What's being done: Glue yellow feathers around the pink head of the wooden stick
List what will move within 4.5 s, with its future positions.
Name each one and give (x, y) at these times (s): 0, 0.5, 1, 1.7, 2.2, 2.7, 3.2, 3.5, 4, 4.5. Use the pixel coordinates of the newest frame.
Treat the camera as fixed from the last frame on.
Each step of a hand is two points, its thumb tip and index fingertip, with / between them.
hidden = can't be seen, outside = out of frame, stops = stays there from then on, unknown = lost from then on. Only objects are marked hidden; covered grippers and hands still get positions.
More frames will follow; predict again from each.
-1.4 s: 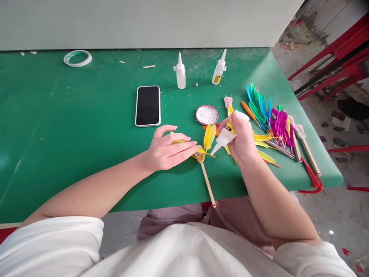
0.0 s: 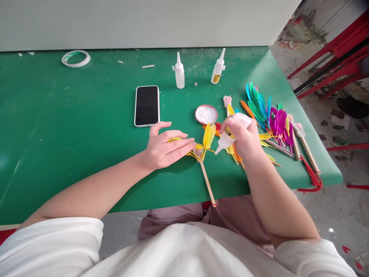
white glue bottle with yellow label: (232, 133) (237, 133) (233, 133) (231, 130) (227, 132) (241, 115) (234, 143) (223, 147) (213, 156) (212, 156)
yellow feather: (191, 144) (191, 144) (191, 144) (190, 145) (189, 145) (183, 131) (184, 143) stops
left hand: (188, 145)/(195, 146) (187, 146)/(194, 148) (186, 146)/(192, 148) (187, 148)/(194, 150) (186, 150)/(191, 149) (184, 128)/(187, 121) (186, 137)/(186, 139) (187, 137)/(186, 139) (189, 139)/(188, 141) (188, 139)/(188, 141)
right hand: (228, 119)/(222, 134) (248, 113)/(227, 131) (242, 112)/(225, 129) (235, 107)/(223, 127) (230, 109)/(220, 128) (244, 114)/(243, 113) (224, 147)/(221, 148) (211, 156)/(209, 150) (204, 165)/(203, 158) (204, 165)/(203, 159)

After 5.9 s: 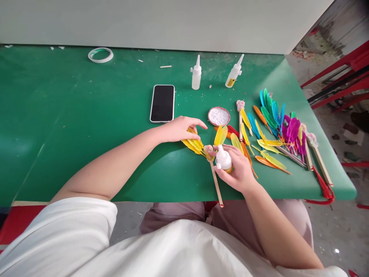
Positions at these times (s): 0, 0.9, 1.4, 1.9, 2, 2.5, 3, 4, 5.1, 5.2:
white glue bottle with yellow label: (224, 160) (223, 159) (219, 164) (216, 166) stops
left hand: (200, 138)/(206, 129) (201, 139)/(206, 132) (200, 135)/(205, 130) (200, 138)/(206, 127) (200, 139)/(207, 127) (200, 139)/(206, 128) (200, 139)/(206, 129) (200, 125)/(201, 119) (197, 139)/(200, 128) (196, 142)/(201, 128)
right hand: (215, 167)/(214, 158) (215, 165)/(214, 159) (213, 169)/(213, 163) (211, 170)/(209, 159) (210, 170)/(209, 159) (209, 170)/(208, 159) (208, 168)/(208, 160) (210, 170)/(209, 159) (208, 171)/(206, 156) (208, 171)/(206, 157)

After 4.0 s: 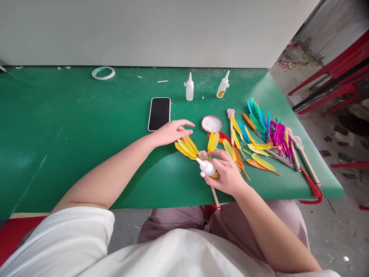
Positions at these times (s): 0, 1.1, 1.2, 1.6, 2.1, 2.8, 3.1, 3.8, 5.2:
white glue bottle with yellow label: (208, 168) (207, 169) (207, 170) (205, 169) (205, 169) (208, 170) (220, 165) (263, 165) (235, 152)
orange feather: (238, 158) (238, 158) (238, 158) (238, 158) (238, 158) (238, 158) (238, 158) (238, 158) (191, 138)
left hand: (193, 132)/(195, 127) (192, 145)/(194, 135) (190, 149)/(195, 135) (190, 149)/(196, 136) (189, 149)/(196, 137) (192, 128)/(195, 134) (192, 128)/(194, 134) (192, 145)/(195, 134) (193, 135)/(196, 121)
right hand: (204, 174)/(203, 163) (203, 175)/(200, 161) (203, 175)/(199, 162) (202, 175)/(199, 161) (201, 175)/(198, 161) (203, 176)/(199, 161) (212, 170)/(210, 159) (250, 166)/(258, 164) (220, 153)/(227, 151)

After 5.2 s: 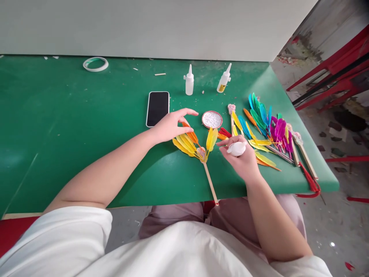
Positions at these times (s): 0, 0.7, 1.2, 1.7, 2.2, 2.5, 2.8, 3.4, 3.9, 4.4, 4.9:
white glue bottle with yellow label: (237, 148) (219, 165) (215, 168) (212, 171) (216, 169) (212, 173) (208, 172) (211, 170) (244, 129) (248, 122) (238, 135)
orange feather: (191, 134) (192, 139) (192, 140) (192, 141) (191, 141) (191, 141) (192, 141) (193, 144) (200, 132) (203, 139) (210, 151)
left hand: (194, 131)/(197, 116) (194, 136)/(199, 120) (194, 135)/(199, 121) (195, 136)/(198, 122) (194, 137)/(199, 123) (194, 137)/(199, 124) (195, 137)/(199, 124) (197, 148)/(200, 144) (198, 132)/(202, 132) (196, 138)/(202, 136) (200, 149)/(207, 149)
right hand: (222, 150)/(229, 147) (211, 167)/(211, 163) (210, 166)/(206, 163) (210, 165)/(205, 163) (212, 166)/(209, 165) (209, 166)/(205, 165) (210, 166)/(204, 165) (210, 165)/(205, 164) (239, 140)/(235, 127) (248, 124)/(248, 119) (257, 116)/(239, 128)

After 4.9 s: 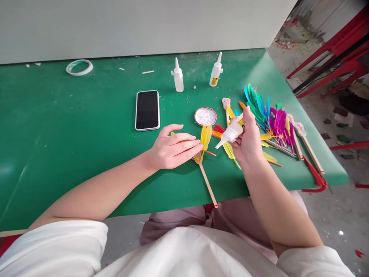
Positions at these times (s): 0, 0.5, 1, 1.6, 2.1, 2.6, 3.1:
white glue bottle with yellow label: (233, 132) (230, 133) (232, 136) (233, 132) (229, 133) (225, 134) (226, 135)
orange feather: (205, 151) (205, 151) (205, 152) (205, 150) (205, 151) (206, 149) (212, 180)
left hand: (192, 150)/(200, 149) (196, 147)/(201, 148) (196, 149)/(203, 150) (195, 147)/(203, 148) (196, 148)/(203, 148) (196, 148)/(204, 148) (211, 180)/(216, 183)
right hand: (251, 109)/(234, 124) (250, 112)/(231, 128) (241, 114)/(233, 129) (259, 110)/(227, 124) (239, 115)/(223, 122) (226, 123)/(219, 123) (227, 121)/(220, 122)

